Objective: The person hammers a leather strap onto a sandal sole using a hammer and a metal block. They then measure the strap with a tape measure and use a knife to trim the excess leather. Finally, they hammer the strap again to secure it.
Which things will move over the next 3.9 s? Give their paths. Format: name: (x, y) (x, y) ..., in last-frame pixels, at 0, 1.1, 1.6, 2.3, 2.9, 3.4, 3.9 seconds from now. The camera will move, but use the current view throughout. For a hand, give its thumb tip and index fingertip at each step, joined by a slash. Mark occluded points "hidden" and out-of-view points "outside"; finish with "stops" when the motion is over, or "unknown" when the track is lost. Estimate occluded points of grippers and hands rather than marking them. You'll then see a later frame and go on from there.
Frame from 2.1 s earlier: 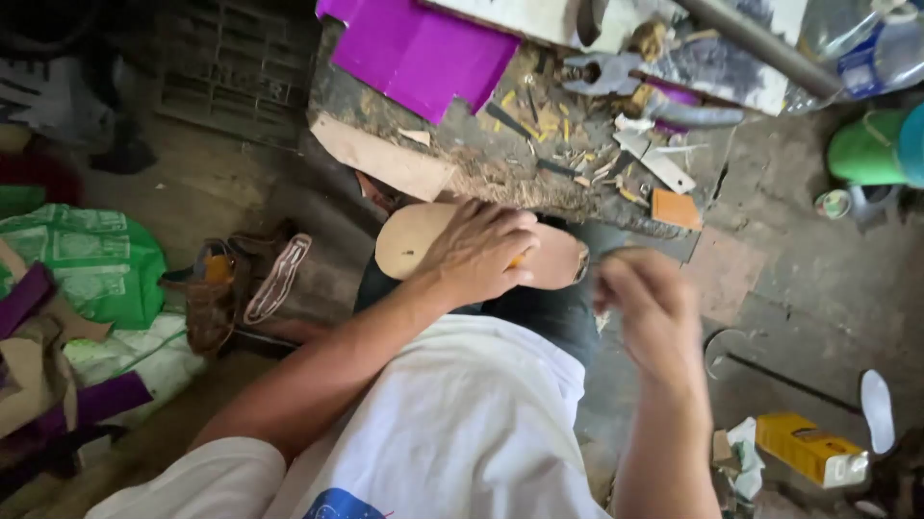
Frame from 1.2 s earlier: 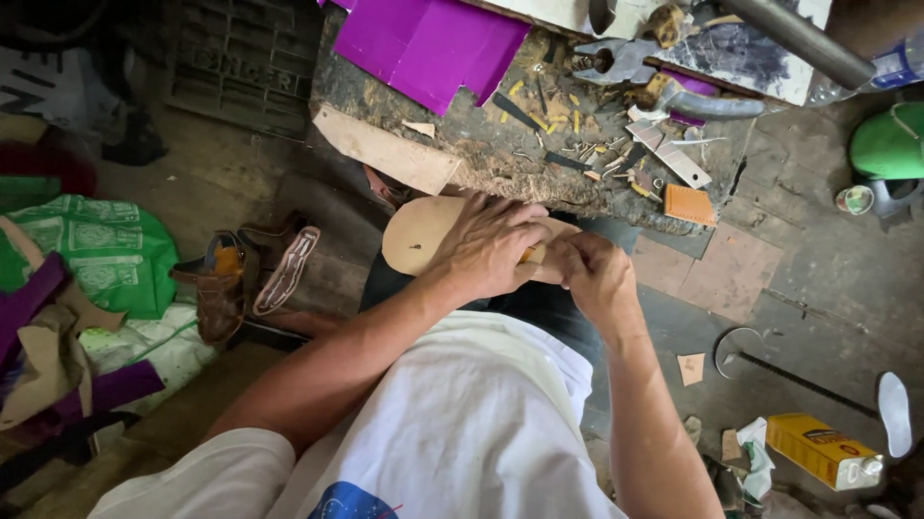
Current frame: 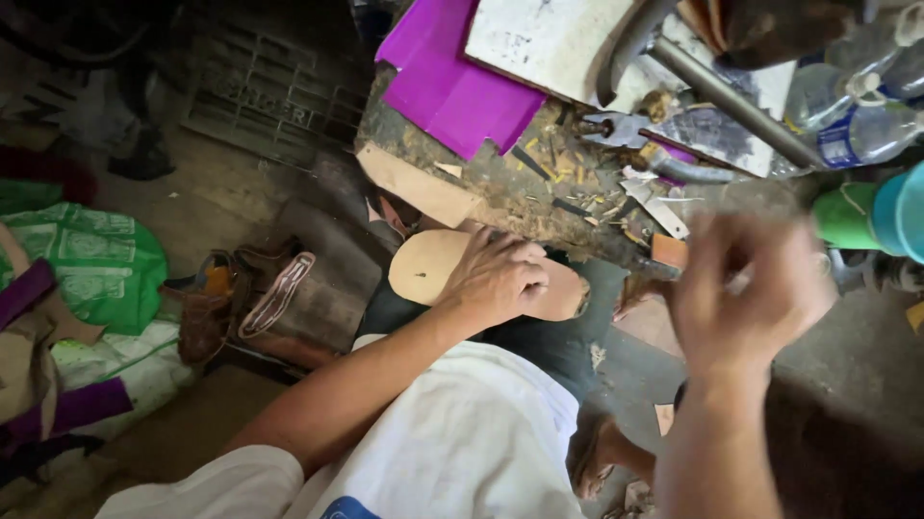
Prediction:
cobbler's hammer with curved head and metal handle: (715, 89) (614, 331) (583, 326) (591, 339) (605, 337) (602, 348) (576, 332)
left hand: (540, 284)/(537, 291) (538, 283)/(533, 291) (543, 280)/(534, 283) (542, 311)/(541, 272) (538, 310)/(542, 271) (542, 310)/(538, 271) (540, 299)/(544, 271)
right hand: (710, 210)/(717, 237) (605, 352)/(613, 329) (573, 343)/(583, 321) (579, 356)/(578, 352) (596, 358)/(597, 337) (584, 364)/(600, 343) (563, 349)/(565, 349)

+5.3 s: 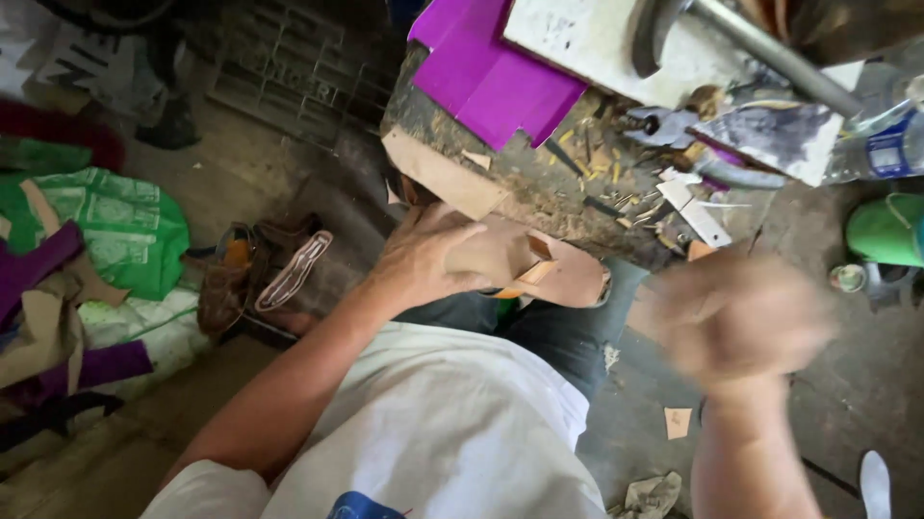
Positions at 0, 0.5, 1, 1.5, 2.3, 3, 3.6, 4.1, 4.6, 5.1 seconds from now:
sandal with orange leather strap on a shoe last: (508, 259) (519, 273) (522, 304) (522, 297) (536, 305) (522, 318) (537, 306) (545, 289) (534, 288) (525, 283)
left hand: (485, 282)/(484, 225) (461, 268)/(465, 222) (456, 283)/(468, 231) (465, 290)/(478, 233) (458, 306)/(469, 232) (438, 303)/(442, 286) (473, 305)/(467, 296) (477, 259)/(471, 250) stops
right hand: (801, 278)/(769, 225) (561, 300)/(581, 260) (609, 297)/(588, 332) (622, 335)/(591, 298) (592, 376)/(623, 309) (583, 378)/(602, 318) (589, 375)/(604, 302) (611, 352)/(596, 298) (613, 340)/(590, 300) (515, 291)/(531, 268)

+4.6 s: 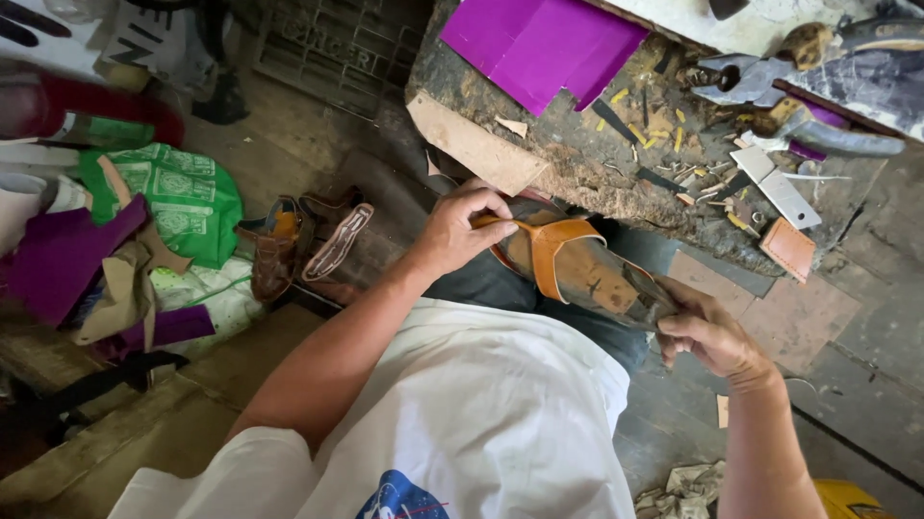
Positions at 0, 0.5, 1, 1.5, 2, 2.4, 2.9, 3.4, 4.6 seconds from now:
sandal with orange leather strap on a shoe last: (577, 265) (567, 261) (554, 260) (547, 259) (548, 261) (556, 266) (554, 264) (555, 265) (577, 276)
left hand: (514, 226)/(505, 219) (514, 232)/(508, 220) (500, 243)/(502, 221) (480, 233)/(493, 209) (512, 245)/(524, 223) (528, 254)/(528, 237) (524, 257)/(526, 237) (528, 261)/(529, 234) (531, 260)/(535, 236)
right hand: (664, 326)/(640, 280) (555, 269)/(574, 244) (545, 254)/(549, 237) (542, 257)/(546, 242) (538, 256)/(545, 242) (548, 270)/(564, 241) (544, 260)/(553, 249) (548, 261)/(555, 253) (818, 143)/(823, 146)

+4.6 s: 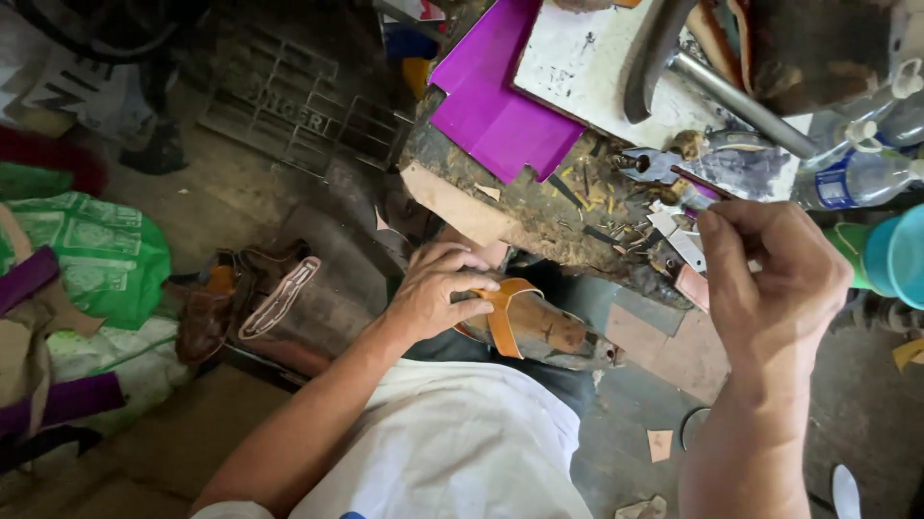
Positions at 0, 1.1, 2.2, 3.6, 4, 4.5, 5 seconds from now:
sandal with orange leather strap on a shoe last: (531, 321) (536, 323) (535, 323) (528, 321) (530, 321) (525, 323) (511, 320)
right hand: (706, 214)/(709, 217) (710, 194)/(728, 184) (629, 179)/(625, 180) (662, 185)/(659, 187) (645, 182)/(647, 178) (609, 329)/(607, 336) (499, 290)/(498, 291)

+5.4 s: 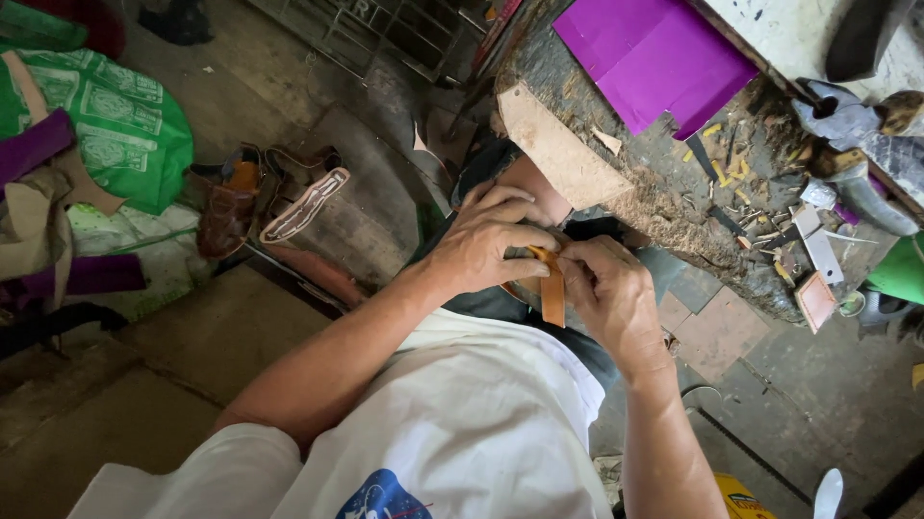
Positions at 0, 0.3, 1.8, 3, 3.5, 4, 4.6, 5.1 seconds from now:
sandal with orange leather strap on a shoe last: (567, 288) (568, 288) (562, 286) (590, 289) (581, 290) (577, 290) (595, 281) (585, 283)
cobbler's hammer with curved head and metal handle: (866, 36) (866, 36) (866, 36) outside (766, 221) (647, 345) (580, 367) (571, 361)
left hand: (550, 278)/(553, 248) (550, 277)/(554, 248) (549, 274)/(553, 240) (550, 251)/(546, 250) stops
right hand: (563, 257)/(564, 256) (564, 251)/(562, 250) (549, 256)/(553, 252) outside unknown

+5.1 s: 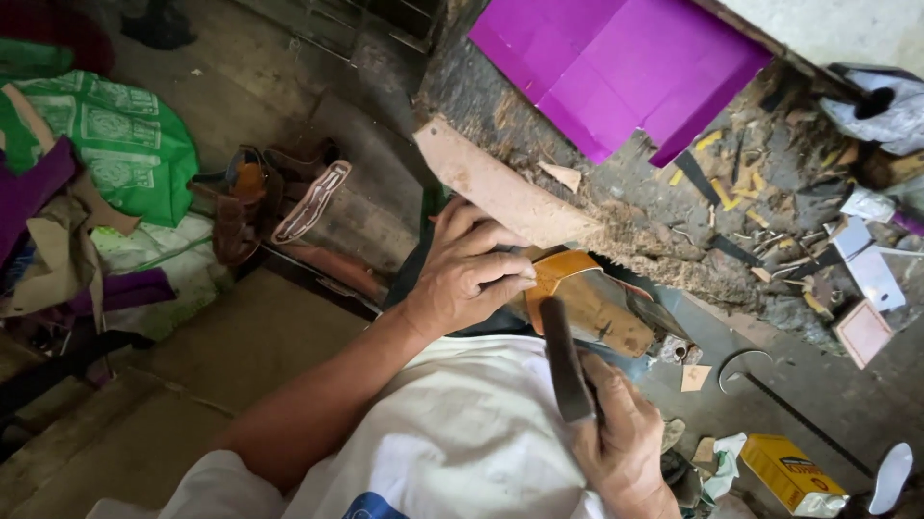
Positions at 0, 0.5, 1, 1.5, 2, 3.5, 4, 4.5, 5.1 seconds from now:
sandal with orange leather strap on a shoe last: (582, 306) (557, 298) (556, 295) (565, 296) (563, 305) (568, 306) (561, 304) (562, 297) (563, 295)
cobbler's hammer with curved head and metal handle: (577, 378) (578, 301) (584, 296) (596, 297) (597, 316) (599, 343) (605, 354) (624, 363) (690, 347)
left hand: (536, 273)/(528, 272) (536, 274)/(528, 271) (541, 275)/(533, 269) (542, 274)/(536, 267) (537, 272)/(531, 267) (529, 289)/(528, 253) (527, 288)/(529, 260) (524, 282)/(525, 260) (517, 276)/(511, 256)
right hand: (579, 398)/(588, 361) (559, 301)/(581, 290) (549, 284)/(577, 279) (562, 285)/(581, 282) (575, 329)/(585, 338) (584, 353)/(598, 329) (586, 372)/(605, 345) (611, 376)/(614, 361) (620, 344)/(660, 381)

